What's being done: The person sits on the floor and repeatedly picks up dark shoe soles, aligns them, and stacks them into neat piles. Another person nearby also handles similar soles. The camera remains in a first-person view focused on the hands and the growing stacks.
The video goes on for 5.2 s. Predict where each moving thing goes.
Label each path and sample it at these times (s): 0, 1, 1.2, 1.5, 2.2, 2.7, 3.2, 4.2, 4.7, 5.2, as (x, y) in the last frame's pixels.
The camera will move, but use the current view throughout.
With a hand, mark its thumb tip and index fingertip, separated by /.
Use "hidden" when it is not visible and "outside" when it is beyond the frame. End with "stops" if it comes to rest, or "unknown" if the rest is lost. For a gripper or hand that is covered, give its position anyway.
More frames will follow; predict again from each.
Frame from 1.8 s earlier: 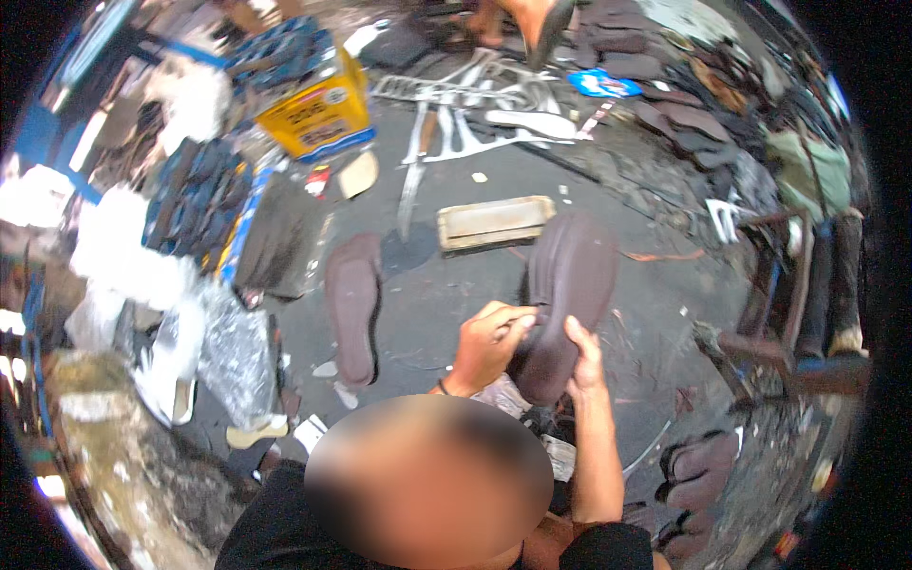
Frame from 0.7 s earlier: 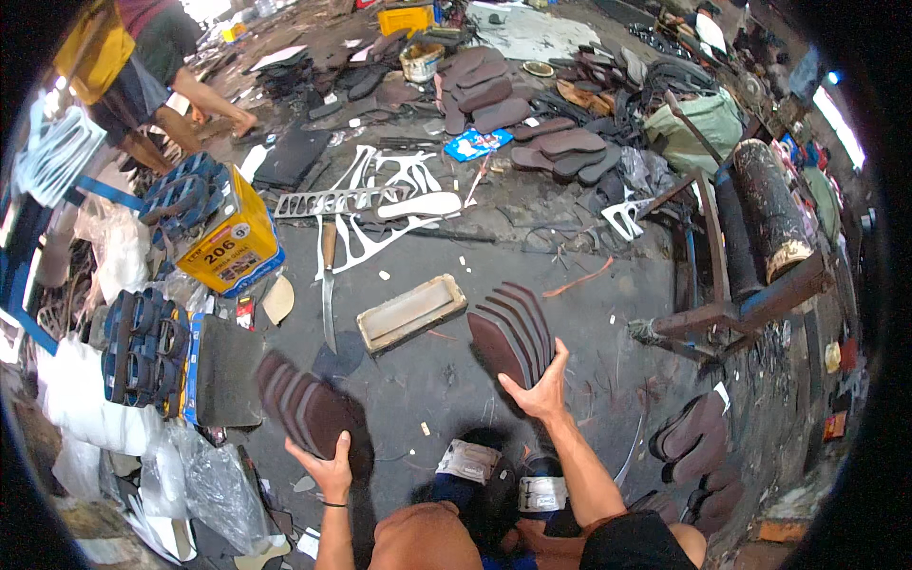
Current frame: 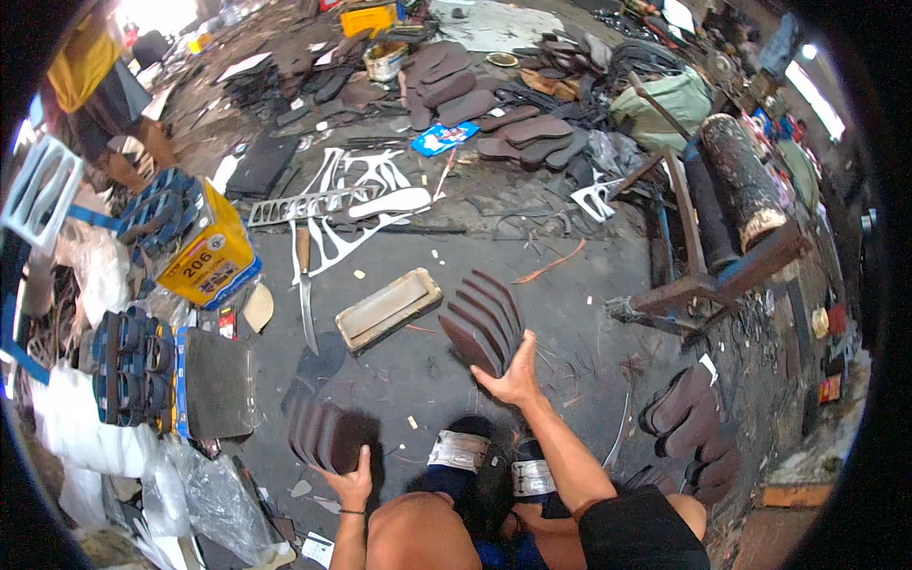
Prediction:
stack of brown soles: (483, 325) (282, 431) (295, 427) (286, 446) hidden hidden hidden (374, 442) stops
stack of brown soles: (326, 435) (283, 456) (292, 456) (288, 464) hidden hidden hidden (337, 454) stops
stack of brown soles: hidden hidden hidden hidden (648, 518) (648, 518) (651, 510) (631, 410) (617, 410) (594, 410)
stack of brown soles: hidden hidden hidden hidden (657, 541) (657, 541) (637, 531) (644, 505) stops
left hand: (365, 453)/(326, 447) (304, 461)/(297, 464) (314, 461)/(310, 464) (312, 470)/(294, 476) (458, 365)/(463, 339) (572, 417)/(589, 399) (612, 508)/(601, 479) (639, 357)/(643, 320) (617, 376)/(623, 323) (549, 359)/(552, 292)
right hand: (475, 369)/(520, 328) (312, 432)/(335, 396) (324, 431)/(345, 402) (324, 428)/(349, 396) (600, 481)/(608, 473) (647, 541)/(657, 542) (635, 533)/(619, 532) (569, 418)/(612, 397) (562, 434)/(601, 407) (557, 439)/(591, 412)

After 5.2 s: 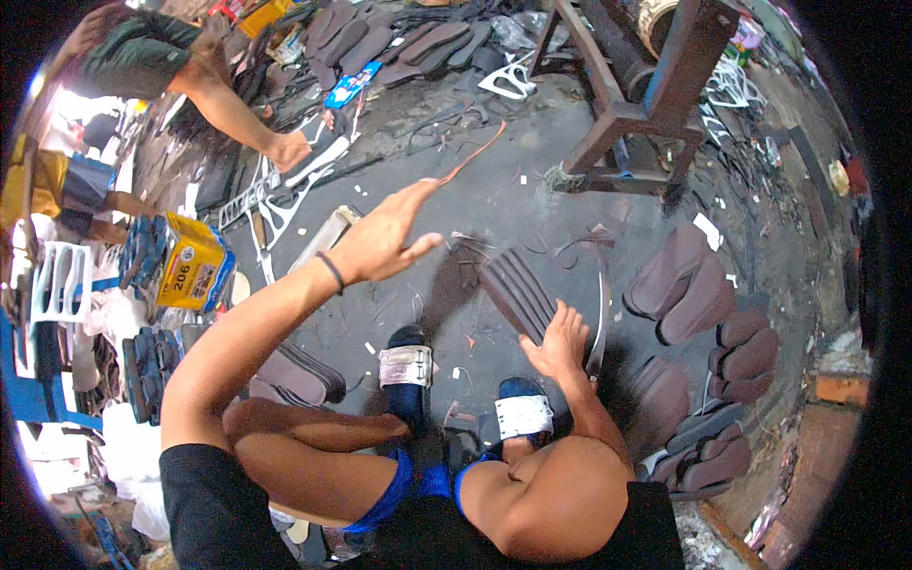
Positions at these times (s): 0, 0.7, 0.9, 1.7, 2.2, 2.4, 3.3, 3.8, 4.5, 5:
stack of brown soles: (520, 295) (518, 233) (487, 233) stops
stack of brown soles: (656, 402) (642, 424) (642, 427) (579, 302) (589, 373) (598, 325) (521, 226) stops
left hand: (439, 248)/(426, 180) (508, 226)/(496, 236) (577, 301)/(571, 289) (631, 313)/(653, 230) (561, 383)/(631, 342) (586, 346)/(575, 253) (439, 238)/(428, 246) (605, 422)/(601, 386) (643, 316)/(670, 280) (656, 373)/(667, 354)
right hand: (528, 339)/(561, 301) (645, 428)/(655, 433) (638, 428)/(634, 437) (539, 336)/(595, 317) (539, 386)/(588, 345) (563, 371)/(577, 331) (526, 263)/(548, 254) (632, 445)/(640, 456) (690, 300)/(680, 328) (680, 318)/(718, 328)

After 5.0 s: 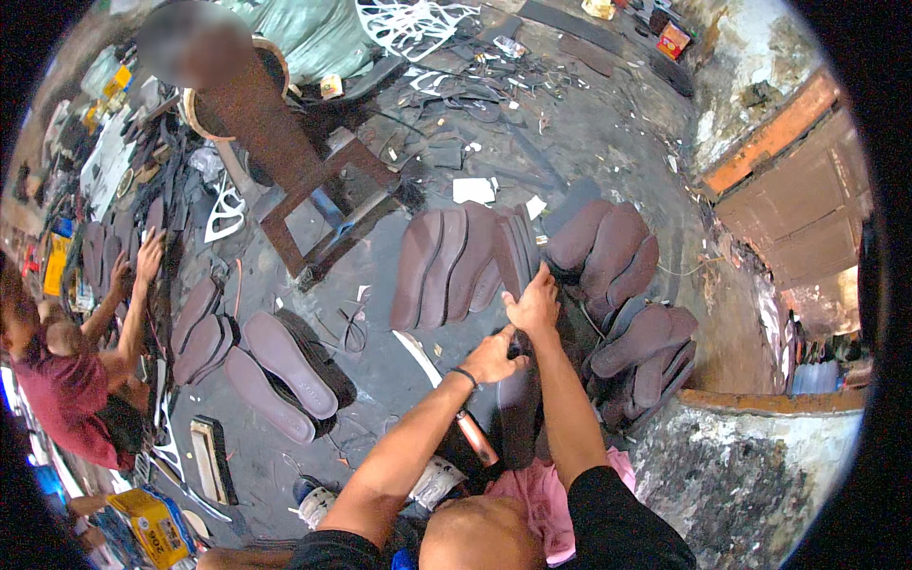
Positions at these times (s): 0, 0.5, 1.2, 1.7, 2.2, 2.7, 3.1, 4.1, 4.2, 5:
stack of brown soles: (516, 252) (555, 253) (563, 270) (504, 251) (542, 259) (527, 275) (470, 324) (270, 439) (275, 428) (252, 366)
stack of brown soles: (439, 265) (457, 261) (457, 262) (439, 244) (425, 240) (425, 240) (425, 240) (425, 240) (425, 240) (432, 257)
left hand: (518, 359)/(518, 331) (436, 301)/(410, 275) (428, 296)/(413, 262) (452, 310)/(420, 252) (549, 289)/(546, 178) (544, 285)/(538, 220) (375, 339)/(367, 322) (286, 488)/(211, 441) (264, 475)/(233, 436) (403, 308)/(360, 271)
right hand: (503, 293)/(552, 263) (521, 283)/(573, 270) (543, 277)/(587, 284) (499, 253)/(520, 255) (508, 303)/(551, 269) (507, 320)/(544, 271) (498, 380)/(516, 313) (360, 405)/(272, 354) (335, 420)/(287, 338) (440, 270)/(487, 267)

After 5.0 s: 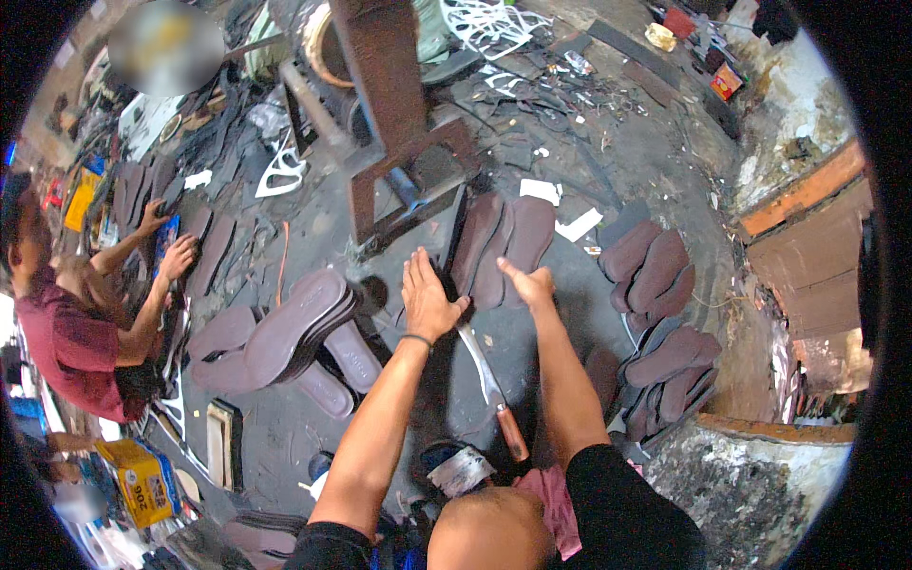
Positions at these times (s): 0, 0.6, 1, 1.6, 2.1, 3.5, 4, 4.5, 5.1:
stack of brown soles: (494, 249) (506, 263) (508, 269) (525, 282) (485, 282) (497, 302) (346, 400) (330, 373) (324, 372)
left hand: (461, 294)/(424, 251) (517, 343)/(480, 318) (528, 341)/(493, 305) (544, 309)/(548, 236) (465, 288)/(420, 263) (447, 364)/(421, 321) (305, 423)/(295, 406) (294, 405)/(286, 406) (263, 433)/(248, 433)
right hand: (497, 264)/(537, 269) (514, 291)/(546, 256) (508, 280)/(537, 241) (475, 310)/(529, 255) (478, 313)/(525, 266) (509, 345)/(535, 285) (399, 359)/(387, 336) (419, 306)/(444, 274) (436, 360)/(458, 322)

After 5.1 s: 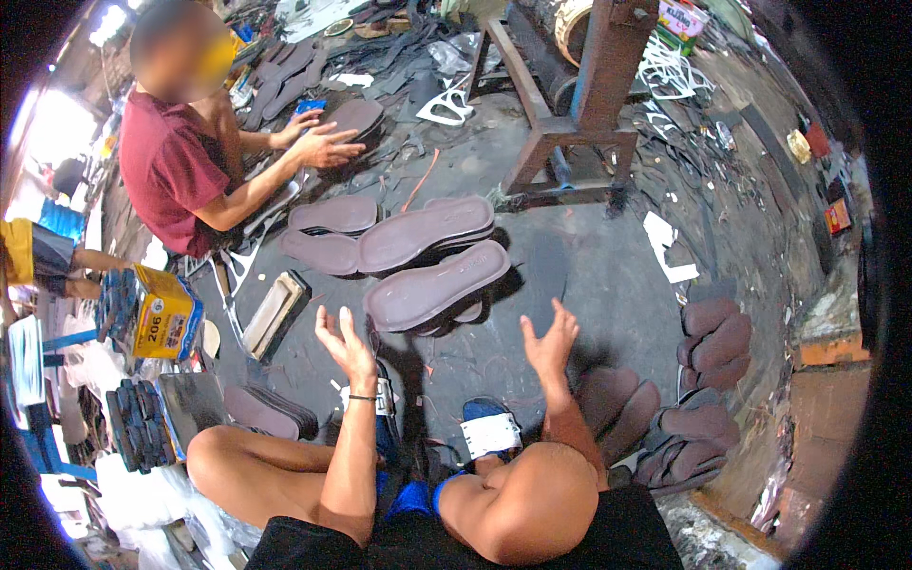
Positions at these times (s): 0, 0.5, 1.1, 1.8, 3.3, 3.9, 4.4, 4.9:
stack of brown soles: (717, 339) (717, 339) (706, 339) (716, 321) (626, 296) (659, 320) (642, 315) (657, 309)
stack of brown soles: hidden hidden hidden (719, 307) (618, 282) (607, 267) (611, 225) (644, 257)
left hand: (342, 311)/(320, 307) (481, 298)/(456, 263) (568, 358)/(569, 326) (696, 334)/(679, 289) (601, 272)/(572, 262) (587, 251)/(572, 250) (575, 233)/(562, 224) (598, 294)/(599, 258)
right hand: (524, 324)/(559, 300) (570, 334)/(601, 328) (731, 351)/(733, 385) (712, 336)/(708, 357) (617, 299)/(638, 308) (662, 319)/(661, 320) (640, 320)/(642, 313) (632, 333)/(678, 328)

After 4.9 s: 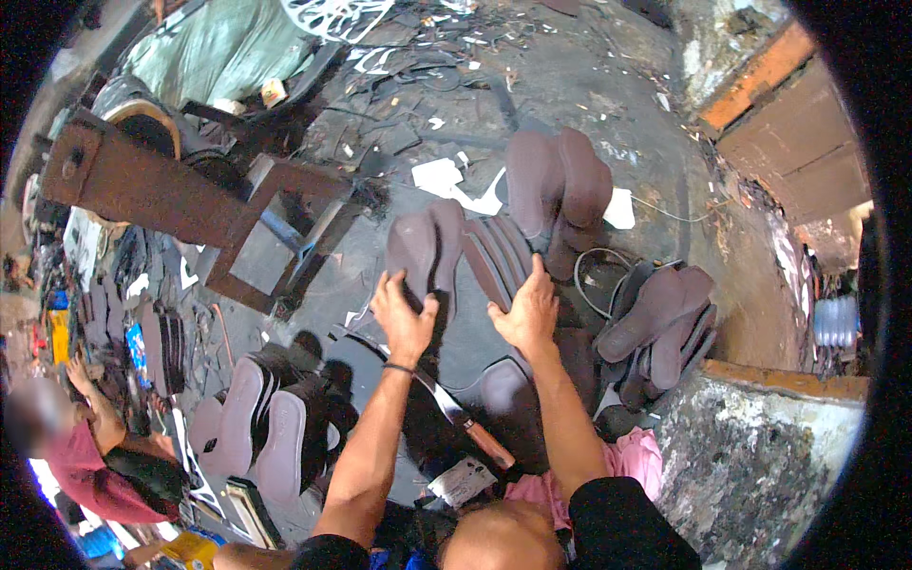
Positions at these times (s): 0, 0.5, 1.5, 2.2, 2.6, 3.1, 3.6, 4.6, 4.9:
stack of brown soles: (499, 261) (464, 276) (463, 268) (475, 269) (470, 282) (469, 261) (469, 248) (469, 261) (462, 292)
stack of brown soles: (415, 259) (394, 276) (389, 285) stops
left hand: (430, 302)/(399, 270) (421, 326)/(379, 294) (464, 278)/(443, 279) (467, 313)/(426, 274) (464, 303)/(430, 267) (462, 309)/(427, 269) (469, 312)/(425, 270) (457, 317)/(430, 296) (470, 332)/(427, 301)
right hand: (495, 305)/(540, 256) (515, 232)/(552, 209) (483, 270)/(514, 269) (479, 304)/(504, 266) (478, 302)/(495, 266) (477, 305)/(501, 261) (480, 304)/(507, 265) (480, 311)/(496, 283) (482, 315)/(492, 301)

